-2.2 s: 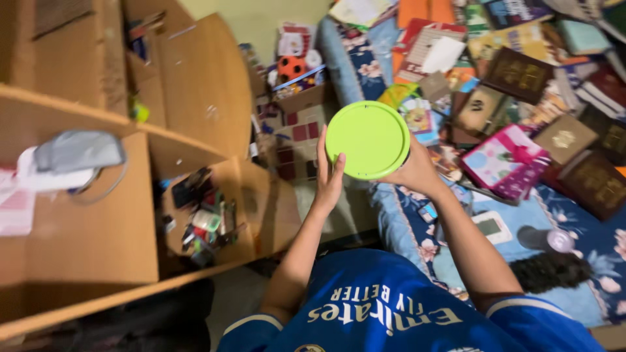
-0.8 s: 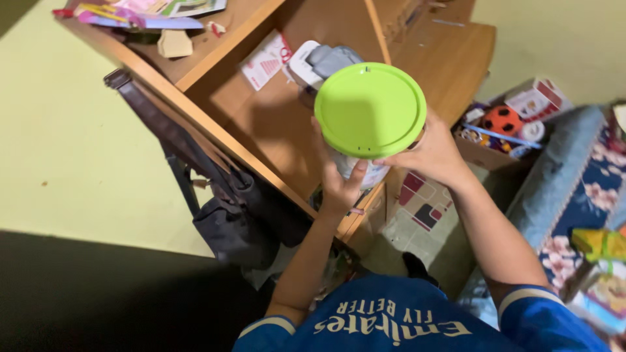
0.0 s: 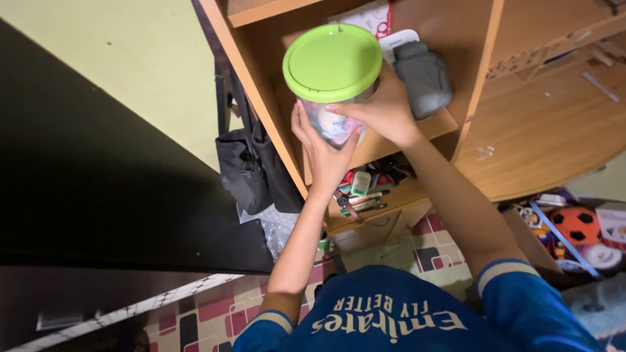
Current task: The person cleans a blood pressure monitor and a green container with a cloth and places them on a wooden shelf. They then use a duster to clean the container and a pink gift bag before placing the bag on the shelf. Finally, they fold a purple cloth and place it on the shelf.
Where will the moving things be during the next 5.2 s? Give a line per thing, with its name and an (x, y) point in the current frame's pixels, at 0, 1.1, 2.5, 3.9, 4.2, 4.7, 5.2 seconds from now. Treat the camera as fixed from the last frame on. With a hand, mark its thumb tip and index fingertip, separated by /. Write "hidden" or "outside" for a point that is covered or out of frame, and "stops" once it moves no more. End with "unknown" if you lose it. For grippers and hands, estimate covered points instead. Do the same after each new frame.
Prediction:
clear container with green lid: (333, 83) (298, 64) (291, 58) stops
left hand: (357, 130)/(296, 101) (318, 102)/(274, 83) (318, 69)/(276, 60) (334, 90)/(288, 84) (357, 95)/(326, 72) (467, 121)/(456, 81) (538, 219)/(561, 189)
right hand: (331, 109)/(354, 56) (311, 92)/(333, 36) (315, 67)/(323, 33) (320, 83)/(323, 38) (340, 80)/(347, 44) (454, 99)/(472, 64) (564, 211)/(598, 199)

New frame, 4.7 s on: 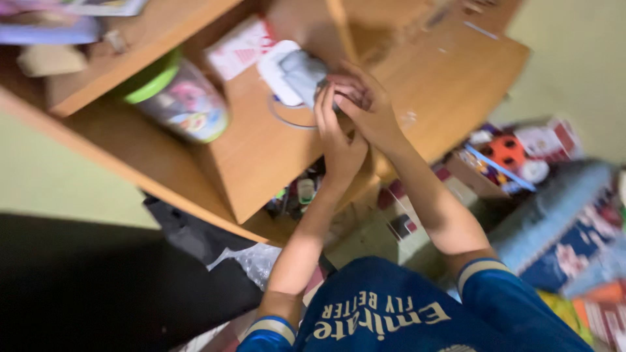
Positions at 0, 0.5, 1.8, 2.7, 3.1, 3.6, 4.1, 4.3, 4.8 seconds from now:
left hand: (359, 117)/(332, 86) (450, 184)/(456, 153) outside outside outside outside outside outside outside
right hand: (340, 101)/(344, 63) (472, 167)/(493, 147) outside outside outside outside outside outside outside

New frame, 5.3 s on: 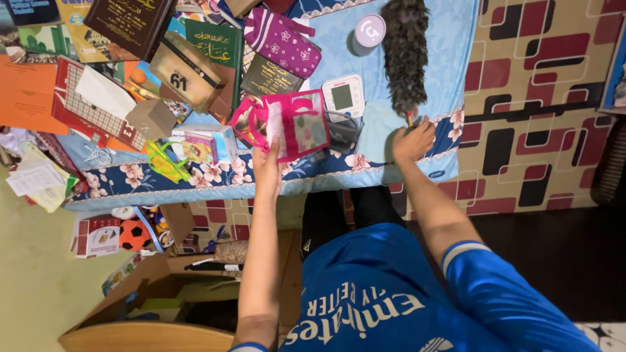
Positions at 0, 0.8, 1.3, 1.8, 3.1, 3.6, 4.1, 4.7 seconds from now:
pink gift bag: (291, 125) (310, 86) (281, 97) (266, 126) (221, 142) (261, 179) (289, 209) (287, 161)
black feather duster: (406, 55) (287, 131) (281, 151) (311, 95) (255, 136) (342, 86) (236, 107) (273, 76)
left hand: (274, 139)/(272, 129) (270, 121)/(263, 103) (224, 133)/(232, 116) (248, 141)/(248, 120) (209, 149)/(216, 132) (257, 185)/(258, 174) (261, 198)/(283, 192) (269, 172)/(226, 147)
right hand: (404, 128)/(422, 120) (363, 182)/(359, 170) (375, 180)/(373, 168) (380, 174)/(378, 161) (331, 221)/(331, 207) (338, 169)/(346, 133) (297, 204)/(296, 159) (314, 169)/(297, 146)

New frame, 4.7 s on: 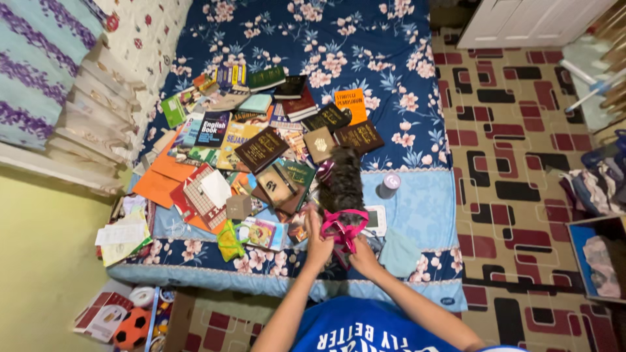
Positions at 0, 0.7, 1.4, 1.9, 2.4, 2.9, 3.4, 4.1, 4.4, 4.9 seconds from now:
pink gift bag: (343, 229) (326, 229) (300, 219) (322, 225) (338, 234) (353, 234) (372, 235) (350, 245) (317, 262) (253, 313)
black feather duster: (342, 184) (320, 184) (326, 201) (413, 205) stops
left hand: (333, 230)/(315, 205) (318, 219)/(325, 219) (293, 218)/(295, 212) (311, 228)/(313, 223) (330, 236)/(333, 231) (345, 236)/(348, 237) (365, 221)/(359, 210) (331, 245)/(330, 245) (297, 266)/(295, 273) (223, 333)/(228, 331)
right hand: (353, 254)/(344, 233) (341, 253)/(346, 223) (370, 261)/(366, 244) (413, 266)/(418, 253) (409, 251)/(416, 238) (364, 252)/(371, 227) (387, 242)/(381, 240) (369, 239)/(358, 218) (328, 242)/(322, 240) (267, 302)/(264, 297)

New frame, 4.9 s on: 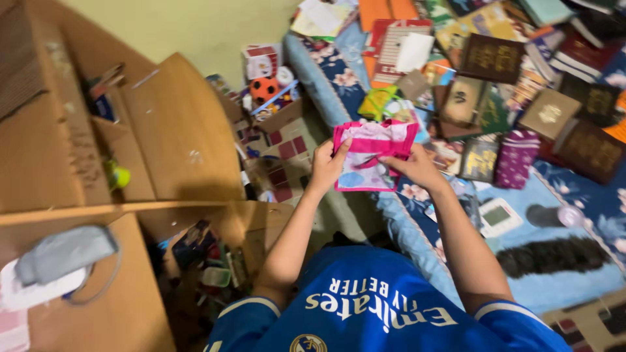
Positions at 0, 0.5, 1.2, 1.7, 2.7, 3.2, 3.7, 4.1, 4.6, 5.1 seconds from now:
pink gift bag: (372, 155) (278, 150) (172, 184) (117, 248) (7, 328) outside outside (12, 331) (24, 325) (26, 326)
left hand: (349, 141)/(349, 145) (260, 153)/(252, 142) (180, 206)/(159, 202) (125, 268)/(77, 292) (76, 302)/(18, 337) (52, 302)/(0, 329) (44, 296)/outside (46, 298)/(20, 318) (65, 299)/(40, 325) (70, 295)/(50, 315)
right hand: (384, 162)/(383, 156) (299, 142)/(296, 138) (190, 177)/(173, 171) (137, 235)/(120, 229) (8, 323)/(6, 315) outside outside outside outside outside

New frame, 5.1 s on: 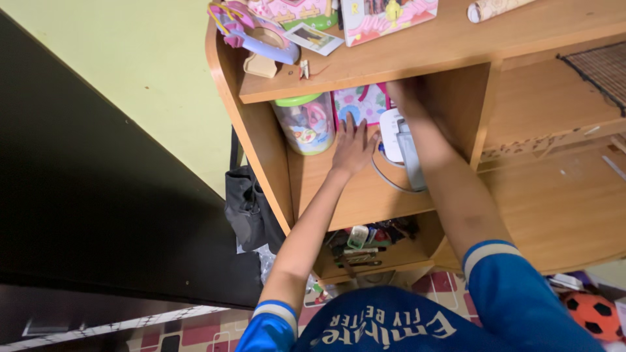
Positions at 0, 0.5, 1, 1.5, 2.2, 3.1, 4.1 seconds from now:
left hand: (376, 135)/(363, 119) (396, 138)/(400, 129) (507, 267)/(517, 263) outside outside outside outside
right hand: (390, 70)/(391, 59) (418, 125)/(422, 102) (564, 291)/(554, 284) outside outside outside outside

